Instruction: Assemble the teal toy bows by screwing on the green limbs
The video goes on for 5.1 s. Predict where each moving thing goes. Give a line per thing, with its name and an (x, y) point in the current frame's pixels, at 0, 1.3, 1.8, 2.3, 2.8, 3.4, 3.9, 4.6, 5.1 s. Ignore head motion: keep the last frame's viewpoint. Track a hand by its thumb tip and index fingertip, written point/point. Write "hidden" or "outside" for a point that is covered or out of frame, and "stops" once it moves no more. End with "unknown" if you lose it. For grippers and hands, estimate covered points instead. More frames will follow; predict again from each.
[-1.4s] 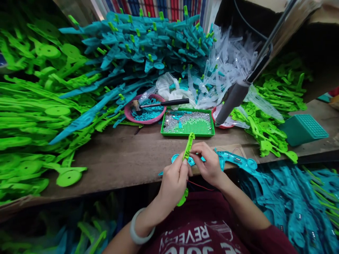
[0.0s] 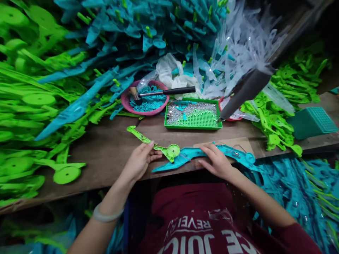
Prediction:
green limb half with open ribbed side: (154, 145) (168, 143) (166, 144) (166, 143) (165, 143) (165, 142) (170, 148) (172, 144) (176, 147)
teal toy bow body: (218, 150) (223, 143) (221, 142) (221, 143) (221, 143) (221, 143) (221, 143) (225, 149) (227, 147)
left hand: (159, 142)/(156, 147) (174, 139)/(171, 145) (171, 141)/(168, 148) (172, 156)/(176, 151) (170, 154)/(175, 152) (175, 153)/(177, 153) (188, 161)/(184, 155) (191, 155)/(186, 153) (192, 156)/(189, 152)
right hand: (200, 160)/(197, 147) (198, 155)/(193, 152) (193, 153)/(190, 154) (187, 160)/(185, 160) (185, 161)/(185, 163) (191, 153)/(192, 158) (188, 154)/(191, 157) (196, 152)/(193, 156) (200, 152)/(194, 155)

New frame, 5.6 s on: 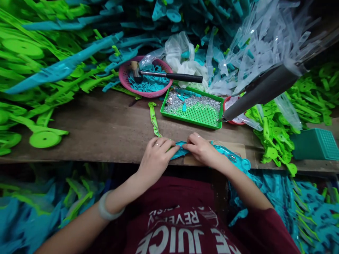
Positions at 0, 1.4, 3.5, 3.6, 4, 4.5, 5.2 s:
green limb half with open ribbed side: (158, 135) (157, 134) hidden (159, 136) (159, 136) (159, 135) (165, 138)
teal toy bow body: (213, 148) (209, 156) (221, 160) (221, 160) (211, 154) (212, 154) (217, 152)
translucent plastic blade: hidden hidden hidden hidden (148, 131) (144, 142) (125, 123)
left hand: (173, 151)/(180, 148) (174, 155)/(175, 157) unknown
right hand: (187, 147)/(183, 150) (197, 150)/(193, 149) (162, 159)/(175, 142) (160, 162)/(167, 131) (166, 170)/(165, 149) (171, 156)/(169, 158) (175, 152)/(174, 154)

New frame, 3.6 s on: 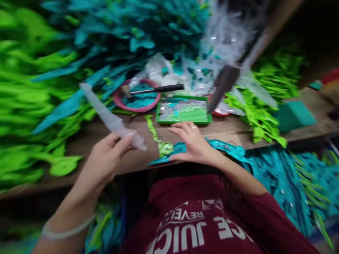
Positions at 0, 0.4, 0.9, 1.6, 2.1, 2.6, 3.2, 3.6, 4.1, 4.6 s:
green limb half with open ribbed side: (158, 140) (158, 140) (157, 140) (163, 142) (157, 132) (155, 130) (154, 128) (154, 128) (160, 136) (164, 141)
teal toy bow body: (213, 146) (206, 145) (206, 144) (209, 140) (209, 140) (209, 140) (209, 140) (209, 140) (212, 140) (212, 139)
translucent plastic blade: hidden (147, 141) (146, 150) (125, 139) stops
right hand: (163, 159)/(162, 133) (170, 167)/(165, 151) (172, 155)/(171, 158) (175, 152)/(174, 154) (172, 149)/(171, 152) (172, 148)/(172, 151) (172, 150)/(173, 153) (170, 156)/(170, 153) (190, 147)/(189, 149) (190, 146)/(190, 147)

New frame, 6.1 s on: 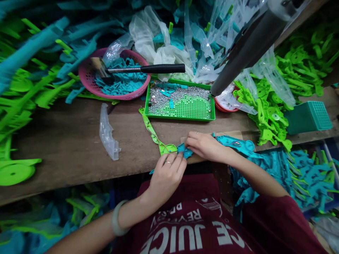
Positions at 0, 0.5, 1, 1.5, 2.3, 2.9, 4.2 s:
green limb half with open ribbed side: (157, 140) (156, 140) (155, 140) (155, 140) (160, 138) (158, 139) (142, 156)
left hand: (182, 164)/(184, 159) (182, 163)/(184, 159) (182, 160)/(183, 153) (182, 158)/(184, 157) (180, 158)/(189, 148) (180, 156)/(189, 145) (133, 155)/(132, 146)
right hand: (186, 147)/(186, 148) (185, 147)/(185, 150) (185, 147)/(187, 149) (202, 148)/(200, 147) (205, 148)/(206, 151) (199, 143)/(199, 146) (172, 162)/(170, 147)

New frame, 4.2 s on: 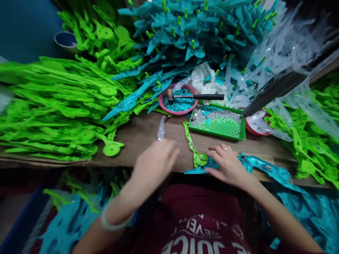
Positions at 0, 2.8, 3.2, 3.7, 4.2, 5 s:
translucent plastic blade: (161, 131) (161, 131) (161, 131) (161, 131) (183, 143) (182, 143)
green limb cover with round disc: hidden (176, 137) (205, 150) (192, 147) (192, 146) (188, 146)
right hand: (204, 166)/(204, 154) (193, 176)/(191, 150) (211, 176)/(205, 161) (203, 167)/(197, 160) (205, 166)/(195, 160) (200, 166)/(194, 157)

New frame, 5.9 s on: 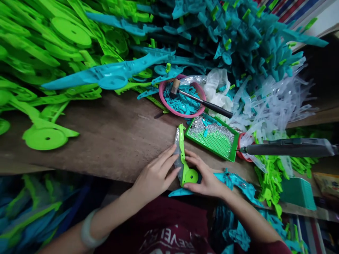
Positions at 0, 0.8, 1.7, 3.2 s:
translucent plastic blade: (178, 154) (180, 151) (172, 169) (169, 170)
green limb cover with round disc: (184, 161) (183, 159) (177, 168) (177, 173)
left hand: (177, 168)/(181, 155) (176, 167)/(183, 156) (184, 206)/(189, 191) (179, 209)/(187, 196)
right hand: (183, 188)/(184, 159) (181, 187)/(185, 151) (188, 185)/(177, 170) (163, 146)/(179, 153)

